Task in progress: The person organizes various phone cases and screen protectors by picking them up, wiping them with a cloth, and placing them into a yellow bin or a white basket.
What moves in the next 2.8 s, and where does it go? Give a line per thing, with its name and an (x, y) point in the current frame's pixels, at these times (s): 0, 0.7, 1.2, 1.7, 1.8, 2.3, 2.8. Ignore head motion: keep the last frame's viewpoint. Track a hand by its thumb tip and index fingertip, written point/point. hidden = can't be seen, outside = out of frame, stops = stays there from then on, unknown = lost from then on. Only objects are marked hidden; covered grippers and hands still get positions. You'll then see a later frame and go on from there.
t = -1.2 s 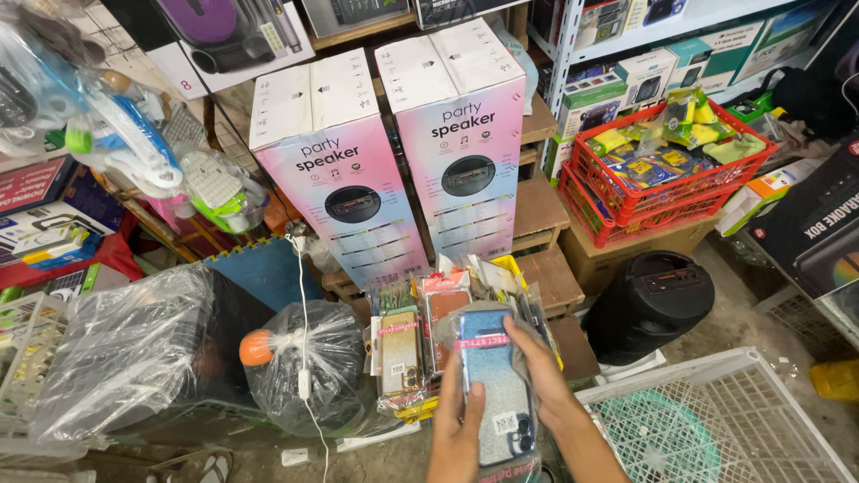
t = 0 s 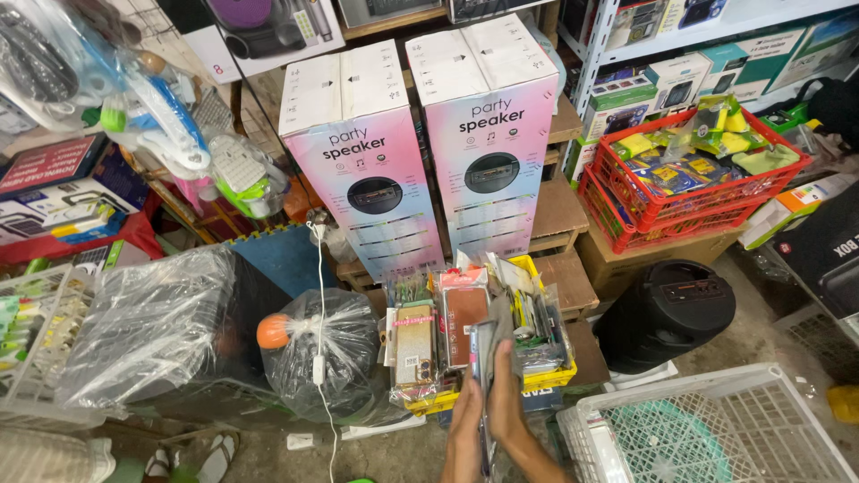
packaged blue glitter phone case: (481, 396) (433, 388) (436, 366) (491, 373) (502, 377) (546, 406) (550, 398)
gray cleaning cloth: (499, 342) (460, 366) (464, 393) (509, 390) (522, 382) (569, 347) (553, 391)
left hand: (468, 383)/(471, 363) (420, 376)/(450, 356) (430, 365)/(423, 341) (461, 354)/(503, 343) (476, 362)/(496, 342) (539, 376)/(541, 349) (550, 358)/(542, 329)
right hand: (507, 348)/(480, 345) (466, 420)/(464, 386) (476, 457)/(476, 422) (503, 426)/(491, 392) (510, 416)/(498, 381) (564, 363)/(546, 344) (561, 425)/(534, 409)

